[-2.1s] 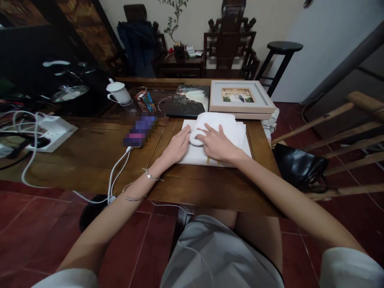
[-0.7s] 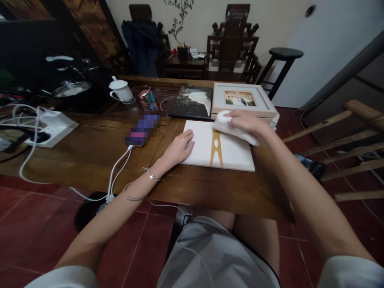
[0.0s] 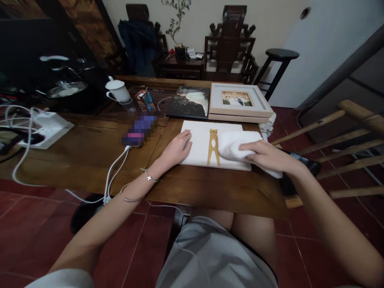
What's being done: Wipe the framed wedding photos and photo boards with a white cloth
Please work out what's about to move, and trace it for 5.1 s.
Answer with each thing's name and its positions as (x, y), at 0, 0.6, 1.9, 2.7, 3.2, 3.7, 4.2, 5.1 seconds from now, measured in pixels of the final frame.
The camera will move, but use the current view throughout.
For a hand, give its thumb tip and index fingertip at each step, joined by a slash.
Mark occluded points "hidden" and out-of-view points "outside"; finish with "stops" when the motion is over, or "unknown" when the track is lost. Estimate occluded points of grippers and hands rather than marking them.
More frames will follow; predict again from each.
white cloth: (242, 146) (227, 150) (211, 149) (208, 123) (243, 131) (244, 152) (243, 150) (240, 147)
left hand: (191, 142)/(194, 138) (191, 143)/(195, 137) (190, 133)/(193, 130) (192, 143)/(193, 134) stops
right hand: (247, 156)/(236, 156) (222, 170)/(208, 171) (214, 163)/(204, 172) (201, 126)/(195, 129) (242, 137)/(233, 137) (250, 169)/(237, 171) unknown

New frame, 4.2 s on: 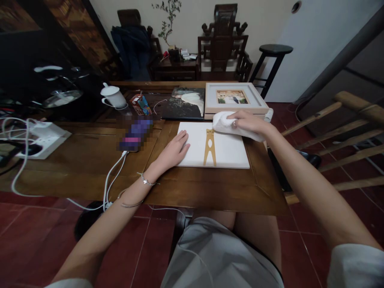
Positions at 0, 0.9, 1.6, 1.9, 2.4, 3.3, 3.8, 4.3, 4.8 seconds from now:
white cloth: (239, 149) (237, 145) (223, 146) (221, 156) (217, 125) (216, 141) (202, 139) (207, 136) (195, 122)
left hand: (189, 145)/(190, 136) (189, 145)/(191, 137) (189, 145)/(190, 137) (189, 145)/(190, 137) (189, 145)/(190, 136) (187, 145)/(190, 136) (175, 126)/(183, 121) (183, 139)/(188, 135) (185, 143)/(190, 140)

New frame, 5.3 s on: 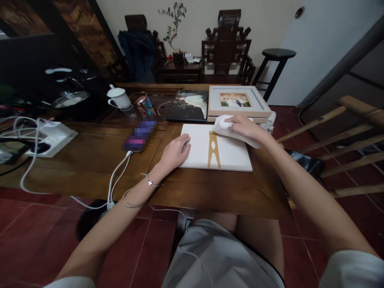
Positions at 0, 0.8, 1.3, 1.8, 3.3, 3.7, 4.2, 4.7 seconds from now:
white cloth: (233, 129) (244, 150) (240, 128) (252, 164) (240, 139) (229, 130) (206, 150) (218, 130)
left hand: (189, 145)/(193, 140) (191, 146)/(194, 137) (191, 146)/(194, 137) (191, 146)/(194, 138) (190, 146)/(194, 137) (191, 144)/(194, 135) (181, 130)/(183, 120) (192, 144)/(195, 137)
right hand: (232, 128)/(225, 131) (251, 165)/(247, 168) (233, 140)/(228, 140) (255, 184)/(252, 190) (238, 153)/(237, 153) (215, 138)/(209, 138) (207, 167)/(201, 174) (208, 140)/(203, 142)

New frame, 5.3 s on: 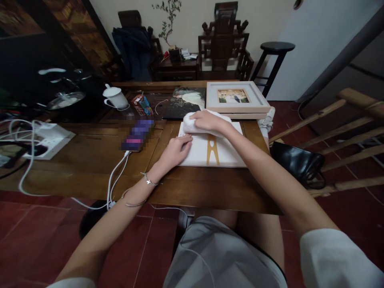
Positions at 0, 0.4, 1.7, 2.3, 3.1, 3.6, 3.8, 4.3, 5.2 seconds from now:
white cloth: (203, 122) hidden (223, 154) (259, 144) (234, 125) (266, 155) (279, 167) (257, 153) (249, 158)
white wedding photo board with gold stand: (212, 144) (212, 144) (212, 144) (219, 144) (210, 125) (244, 130) (230, 149) (191, 99) (181, 82)
black wedding photo board: (186, 102) (186, 102) (186, 102) (186, 102) (186, 102) (186, 102) (186, 102) (184, 106) (181, 111)
left hand: (191, 143)/(196, 141) (191, 143)/(196, 141) (184, 136)/(184, 130) (177, 127)/(180, 130) (170, 120)/(182, 122) (204, 153)/(206, 146) (199, 170)/(203, 167) (174, 118)/(176, 105) (182, 119)/(181, 117)

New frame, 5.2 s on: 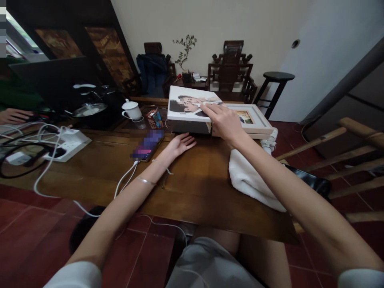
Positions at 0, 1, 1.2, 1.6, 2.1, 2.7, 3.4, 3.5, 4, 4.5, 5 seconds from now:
white cloth: (252, 178) (252, 178) (252, 178) (252, 178) (252, 178) (252, 178) (252, 178) (252, 178) (258, 172) (271, 171) (257, 172)
white wedding photo board with gold stand: (193, 106) (194, 98) (188, 99) (181, 116) (191, 122) stops
black wedding photo board: (189, 127) (180, 145) (178, 155) (180, 171) (180, 177) (181, 173) (180, 173) (180, 174) (180, 182) (194, 183) (215, 163)
left hand: (190, 134)/(189, 132) (168, 154)/(168, 150) (166, 172)/(163, 166) (166, 197)/(159, 189) (163, 206)/(158, 191) (163, 205)/(158, 192) (165, 205)/(157, 190) (166, 207)/(157, 190) (152, 200)/(151, 186) (158, 165)/(165, 164) (194, 147)/(188, 151)
right hand: (215, 117)/(200, 105) (218, 114)/(203, 99) (212, 116)/(197, 101) (194, 123)/(183, 116) (197, 130)/(189, 124) (195, 139)/(191, 127) (200, 130)/(196, 123) (208, 132)/(203, 127) (255, 195)/(245, 187) (282, 192)/(275, 191) (260, 194)/(246, 190)

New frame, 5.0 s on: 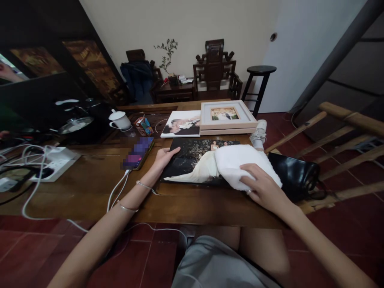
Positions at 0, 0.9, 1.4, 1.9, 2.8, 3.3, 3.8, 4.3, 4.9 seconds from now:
white cloth: (246, 165) (243, 155) (243, 155) (236, 144) (235, 140) (241, 171) (233, 147) (236, 155) (230, 148)
left hand: (183, 148)/(178, 154) (186, 156)/(179, 143) (188, 159)/(185, 147) (186, 157)/(184, 146) unknown
right hand: (250, 185)/(237, 183) (245, 175)/(234, 172) (244, 175)/(234, 172) (234, 159)/(220, 155) (236, 152)/(226, 150) (248, 194)/(231, 191) (236, 162)/(223, 159) (238, 174)/(224, 171) (230, 164)/(218, 160)

